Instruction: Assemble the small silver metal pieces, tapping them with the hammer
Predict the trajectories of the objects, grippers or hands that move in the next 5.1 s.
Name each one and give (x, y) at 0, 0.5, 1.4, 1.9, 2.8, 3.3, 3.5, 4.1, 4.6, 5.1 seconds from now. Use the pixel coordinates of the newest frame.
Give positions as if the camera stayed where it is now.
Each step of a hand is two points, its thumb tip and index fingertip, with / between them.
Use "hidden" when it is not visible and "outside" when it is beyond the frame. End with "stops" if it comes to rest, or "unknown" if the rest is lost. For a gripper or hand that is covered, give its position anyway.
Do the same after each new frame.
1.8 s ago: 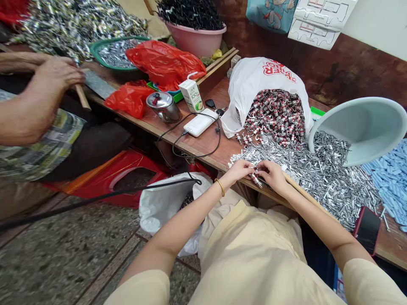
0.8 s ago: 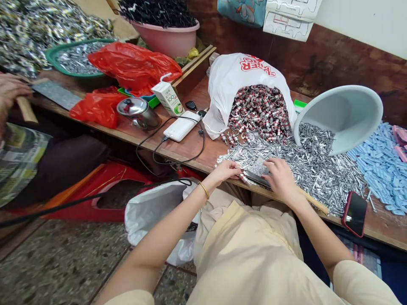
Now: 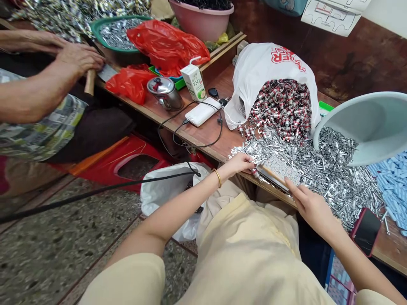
wooden-handled hammer: (285, 186) (285, 188) (298, 180) (294, 174) stops
smartphone in red case: (366, 230) (366, 230) (366, 230) (373, 217) (319, 139) (296, 121) (297, 115) (308, 111) stops
red and silver metal clasp: (256, 172) (255, 172) (249, 162) (257, 157) (255, 158) (254, 159) (255, 160) (253, 158) stops
left hand: (255, 169)/(254, 169) (254, 168)/(256, 169) (250, 156)/(252, 154) (255, 152)/(257, 155) (252, 154)/(255, 155) (249, 155)/(253, 157) stops
right hand: (295, 195)/(284, 180) (292, 195)/(282, 180) (303, 191)/(295, 177) (357, 208)/(384, 216) (308, 133)/(312, 128) (293, 116)/(291, 112) (299, 113)/(290, 109) (297, 125)/(301, 107) (301, 126)/(305, 105) (299, 129)/(305, 104)

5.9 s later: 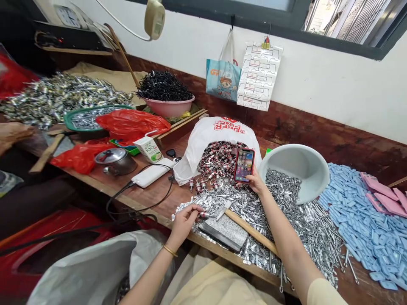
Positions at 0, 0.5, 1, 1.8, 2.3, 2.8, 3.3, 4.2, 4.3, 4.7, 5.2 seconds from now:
smartphone in red case: (244, 165) (244, 166) (244, 166) (253, 167) (250, 170) (251, 171) (250, 170) (246, 166) (247, 168) (245, 173) (245, 173)
red and silver metal clasp: (203, 215) (203, 218) (202, 221) (204, 221) (204, 221) (205, 220) (204, 220) (204, 221) (204, 222) (205, 221) (204, 207)
right hand: (245, 178)/(247, 158) (250, 164)/(245, 163) (241, 173)/(253, 163) (242, 170)/(263, 162) (248, 175)/(258, 162) (246, 173)/(258, 161) (245, 172)/(254, 160) (236, 175)/(257, 161) (237, 176)/(258, 162) (246, 181)/(254, 166) (247, 178)/(246, 165)

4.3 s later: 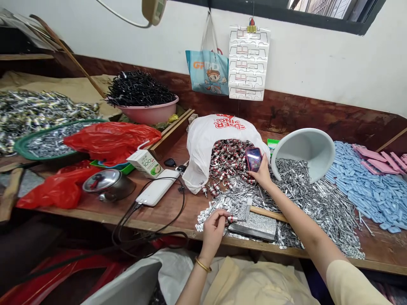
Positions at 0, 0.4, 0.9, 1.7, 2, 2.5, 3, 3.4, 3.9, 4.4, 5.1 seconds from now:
red and silver metal clasp: (231, 219) (232, 219) (227, 206) (248, 213) (243, 213) (251, 211) (260, 216) (264, 212) (256, 211) (250, 204) (259, 213)
left hand: (223, 216)/(229, 218) (224, 215)/(229, 218) (223, 208)/(224, 204) (242, 215)/(247, 211) (237, 213)/(240, 212) (248, 214)/(252, 214) (256, 219)/(258, 223) (261, 214)/(263, 217) (251, 213)/(258, 210) (243, 207)/(249, 203) (253, 215)/(259, 214)
right hand: (247, 170)/(265, 151) (259, 173)/(264, 157) (259, 169)/(255, 157) (270, 199)/(269, 200) (270, 193)/(269, 196) (257, 208)/(249, 208) (262, 214)/(262, 219) (267, 207)/(267, 213) (258, 210)/(258, 213) (254, 205)/(252, 199) (262, 212)/(259, 212)

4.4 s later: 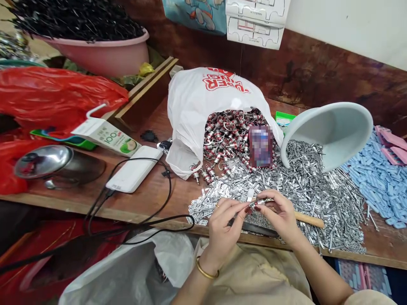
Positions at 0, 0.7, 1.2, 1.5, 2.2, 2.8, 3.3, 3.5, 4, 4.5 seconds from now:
red and silver metal clasp: (252, 206) (264, 221) (259, 204) (255, 202) (250, 207) (250, 209) (254, 212) (251, 214) (249, 214) (242, 220)
small silver metal piece: hidden hidden hidden hidden hidden hidden hidden (287, 186) (255, 207) (252, 208)
left hand: (244, 209)/(252, 205) (257, 224)/(265, 223) (249, 202)/(253, 202) (246, 201)/(250, 201) (240, 205)/(244, 206) (244, 208)/(243, 206) (249, 209)/(249, 207) (247, 210)/(246, 207) (245, 211)/(247, 210) (235, 217)/(236, 215)
right hand: (258, 207)/(255, 199) (269, 221)/(265, 221) (287, 184)/(286, 186) (271, 167)/(265, 168) (266, 161)/(262, 162) (286, 171)/(284, 168) (286, 185)/(286, 188) (286, 187)/(286, 189) (260, 207)/(251, 210) (257, 207)/(253, 208)

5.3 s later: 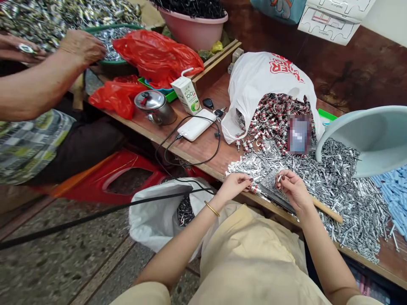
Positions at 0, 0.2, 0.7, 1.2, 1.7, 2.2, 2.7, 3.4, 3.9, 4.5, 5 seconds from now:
red and silver metal clasp: (255, 188) (256, 187) (259, 186) (269, 196) (264, 207) (257, 197) (256, 194) (256, 190) stops
small silver metal piece: (279, 178) (270, 179) hidden hidden hidden hidden hidden hidden hidden hidden hidden
left hand: (254, 184)/(252, 186) (255, 184)/(253, 186) (255, 180)/(256, 182) (263, 193)/(270, 192) (262, 204)/(264, 207) (255, 189)/(252, 193) (257, 187)/(252, 190) (257, 183)/(253, 184) stops
right hand: (280, 178)/(279, 177) (266, 179)/(267, 181) (275, 181)/(272, 180) (275, 199)/(270, 191) (269, 207)/(264, 206) (274, 181)/(270, 186) (274, 184)/(267, 186) (277, 182)/(272, 180) (266, 183)/(259, 187) (261, 180)/(256, 183) (260, 182)/(256, 177)

